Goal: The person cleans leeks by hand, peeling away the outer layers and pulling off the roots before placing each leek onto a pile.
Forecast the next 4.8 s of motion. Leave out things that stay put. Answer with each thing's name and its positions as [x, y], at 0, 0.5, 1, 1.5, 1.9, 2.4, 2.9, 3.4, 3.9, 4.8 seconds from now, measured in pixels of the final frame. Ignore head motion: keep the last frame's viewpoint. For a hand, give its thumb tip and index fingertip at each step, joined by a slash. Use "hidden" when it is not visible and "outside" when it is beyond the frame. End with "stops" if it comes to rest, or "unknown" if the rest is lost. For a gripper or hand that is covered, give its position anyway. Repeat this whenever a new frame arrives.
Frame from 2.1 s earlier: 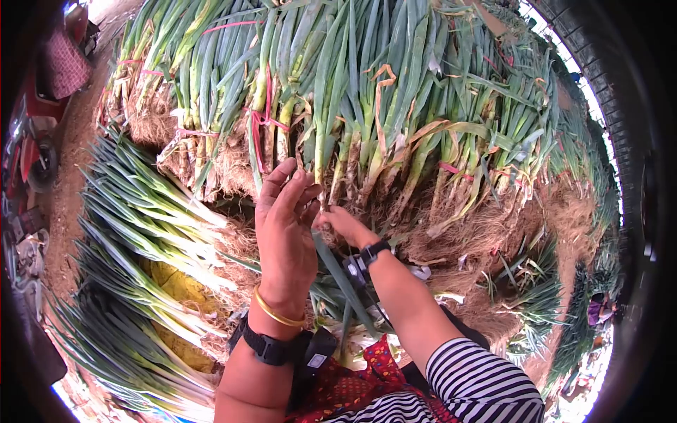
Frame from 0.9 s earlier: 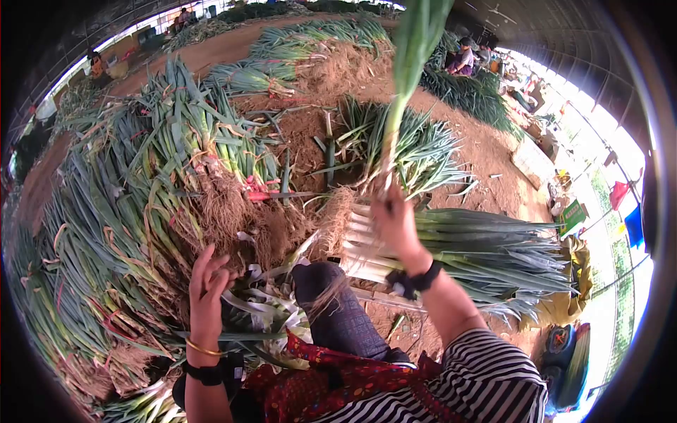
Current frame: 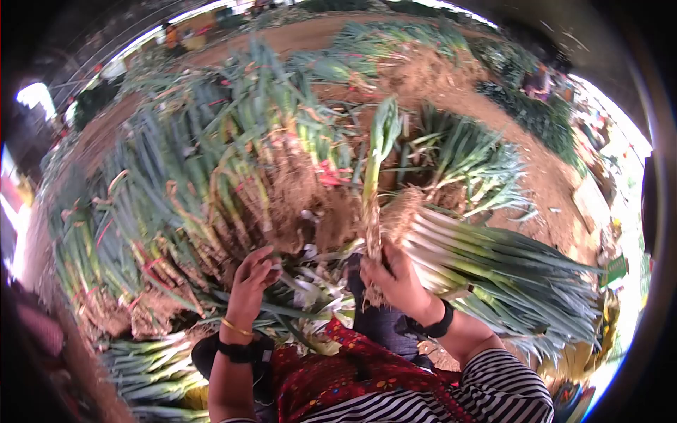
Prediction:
slender leek with green leaves: [374, 161] [175, 276] [180, 284] [172, 298] [130, 329] [142, 319] [179, 308] [147, 330] [129, 338] [167, 341]
left hand: [263, 261]/[268, 249] [156, 264]/[170, 251] [201, 299]/[194, 281] [163, 293]/[180, 292] [110, 332]/[122, 318] [129, 324]/[131, 309] [197, 308]/[191, 297] [116, 325]/[126, 301] [107, 344]/[109, 310] [145, 330]/[153, 331]
right hand: [367, 262]/[362, 237] [291, 334]/[275, 314] [226, 293]/[225, 283] [256, 259]/[256, 266] [301, 237]/[305, 239] [233, 288]/[230, 264] [214, 308]/[214, 298] [263, 243]/[261, 249] [276, 265]/[273, 245] [211, 310]/[216, 330]

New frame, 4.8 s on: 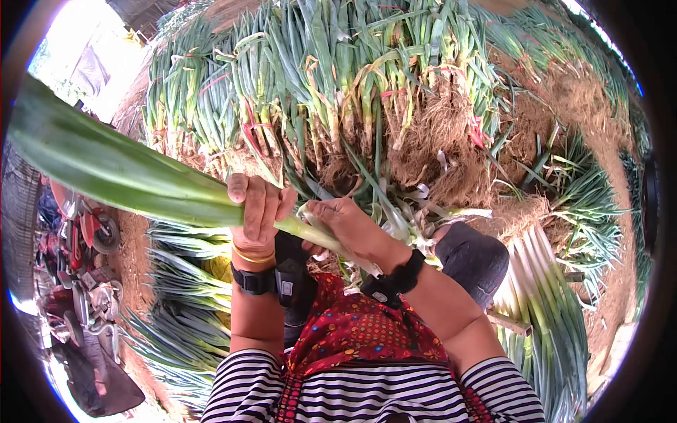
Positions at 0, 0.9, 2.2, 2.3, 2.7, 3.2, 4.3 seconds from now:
slender leek with green leaves: [243, 211] [198, 195] [182, 198] [184, 198] [172, 192] [206, 200] [206, 200]
left hand: [221, 187]/[234, 193] [173, 175]/[189, 190] [154, 183]/[157, 196] [156, 181]/[160, 192] [150, 186]/[163, 183] [197, 175]/[201, 170] [275, 137]/[281, 142]
right hand: [314, 198]/[305, 222] [444, 195]/[435, 194] [349, 211]/[341, 211] [345, 217]/[345, 222] [391, 202]/[396, 206] [372, 240]/[382, 243] [328, 141]/[335, 135]

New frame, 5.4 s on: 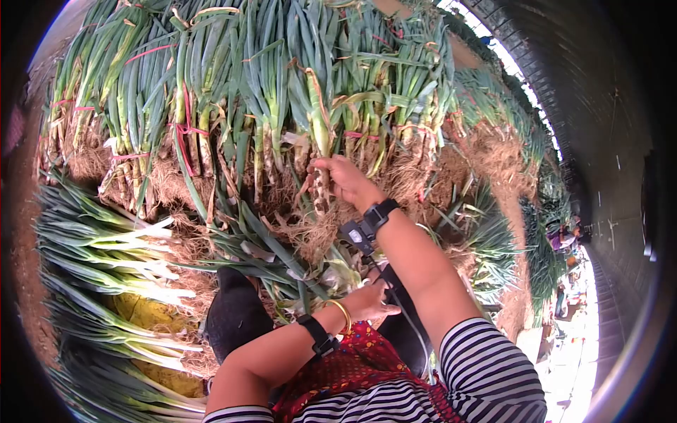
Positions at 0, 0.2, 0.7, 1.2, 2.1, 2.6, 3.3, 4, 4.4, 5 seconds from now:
thick leek with green leaves: [319, 122] [317, 117] [329, 124] [336, 126] [407, 220] [441, 238] [364, 236] [259, 251] [174, 217] [259, 251]
left hand: [396, 309]/[392, 289] [418, 353]/[428, 346] [449, 360]/[447, 370] [443, 347]/[445, 344] [457, 369]/[457, 367] [442, 407]/[448, 383] [325, 219]/[345, 178] [181, 169]/[211, 155] [126, 183]/[153, 165] [217, 178]/[255, 148]
right hand: [314, 160]/[310, 165] [313, 158]/[309, 164] [335, 171]/[336, 172] [336, 178]/[339, 177] [408, 266]/[399, 272] [442, 293]/[431, 278] [422, 295]/[417, 277] [419, 290]/[408, 294] [428, 291]/[424, 280] [361, 300]/[338, 298]

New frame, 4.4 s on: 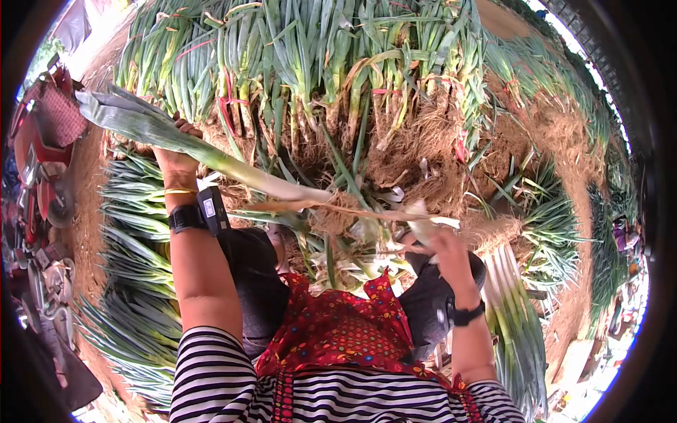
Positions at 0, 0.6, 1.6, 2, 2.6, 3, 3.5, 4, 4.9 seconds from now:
thick leek with green leaves: [196, 149] [228, 153] [272, 131] [270, 126] [218, 132] [259, 119] [217, 125] [181, 136] [281, 130]
left hand: [159, 123]/[178, 111] [196, 100]/[216, 79] [229, 97]/[247, 96] [224, 95]/[256, 98] [165, 105]/[195, 98] [251, 96]/[242, 91] [190, 100]/[193, 103] [160, 117]/[162, 119] [260, 90]/[276, 89]
right hand: [434, 238]/[434, 228] [337, 224]/[322, 225] [314, 153]/[329, 131] [332, 121]/[326, 133] [363, 192]/[366, 176] [297, 156]/[299, 142] [309, 292]/[316, 280] [410, 231]/[413, 210] [373, 154]/[356, 165]

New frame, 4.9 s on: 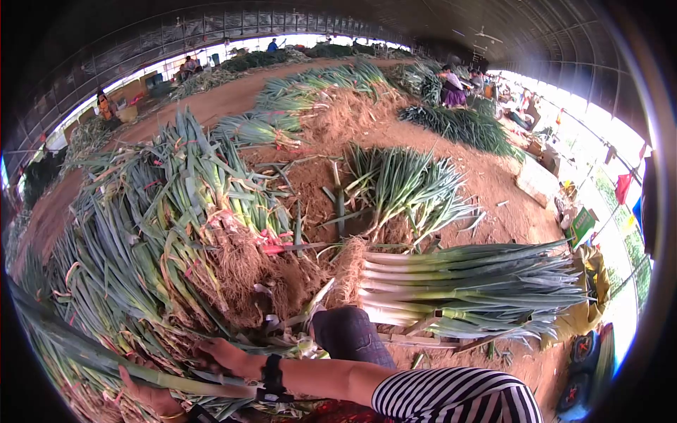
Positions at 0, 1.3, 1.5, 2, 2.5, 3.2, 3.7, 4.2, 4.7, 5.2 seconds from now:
thick leek with green leaves: [148, 375] [126, 406] [123, 402] [146, 379] [140, 361] [138, 357] [129, 379] [111, 415] [134, 377] [137, 376]
left hand: [118, 364]/[125, 355] [108, 398]/[102, 387] [103, 400]/[101, 392] [112, 373]/[112, 366] [107, 365]/[119, 335] [143, 358]/[143, 349] [122, 384]/[125, 362] [97, 402]/[97, 399] [119, 383]/[127, 356] [119, 391]/[130, 358]
right hand: [197, 344]/[198, 358] [298, 361]/[302, 355] [301, 367]/[297, 354] [218, 387]/[201, 360] [205, 374]/[199, 361] [162, 366]/[163, 348] [162, 328]/[161, 338] [262, 349]/[264, 335] [169, 388]/[167, 369] [175, 373]/[184, 380]

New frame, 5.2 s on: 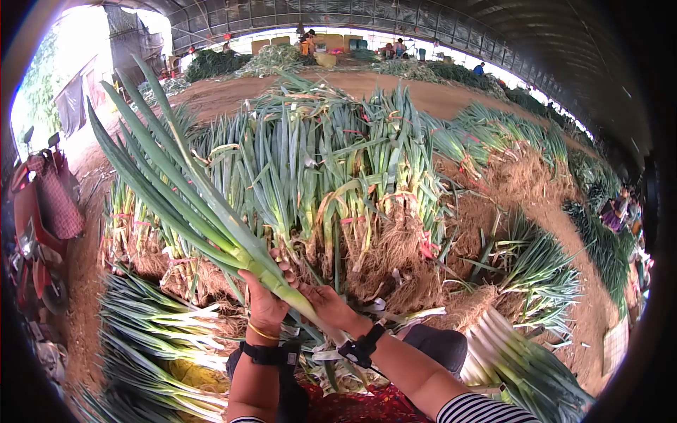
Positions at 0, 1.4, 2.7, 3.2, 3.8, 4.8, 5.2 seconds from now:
thick leek with green leaves: [262, 270] [265, 286] [285, 284] [269, 284] [268, 283] [270, 284] [258, 276]
left hand: [236, 270]/[275, 253] [241, 274]/[260, 252] [273, 263]/[286, 265] [257, 264]/[270, 268] [252, 260]/[264, 265] [258, 262]/[269, 267] [247, 259]/[261, 255]
right hand: [302, 291]/[299, 301] [324, 318]/[315, 328] [488, 276]/[494, 252] [543, 217]/[550, 183] [638, 240]/[642, 230] [632, 265]/[637, 250] [550, 276]/[554, 253]

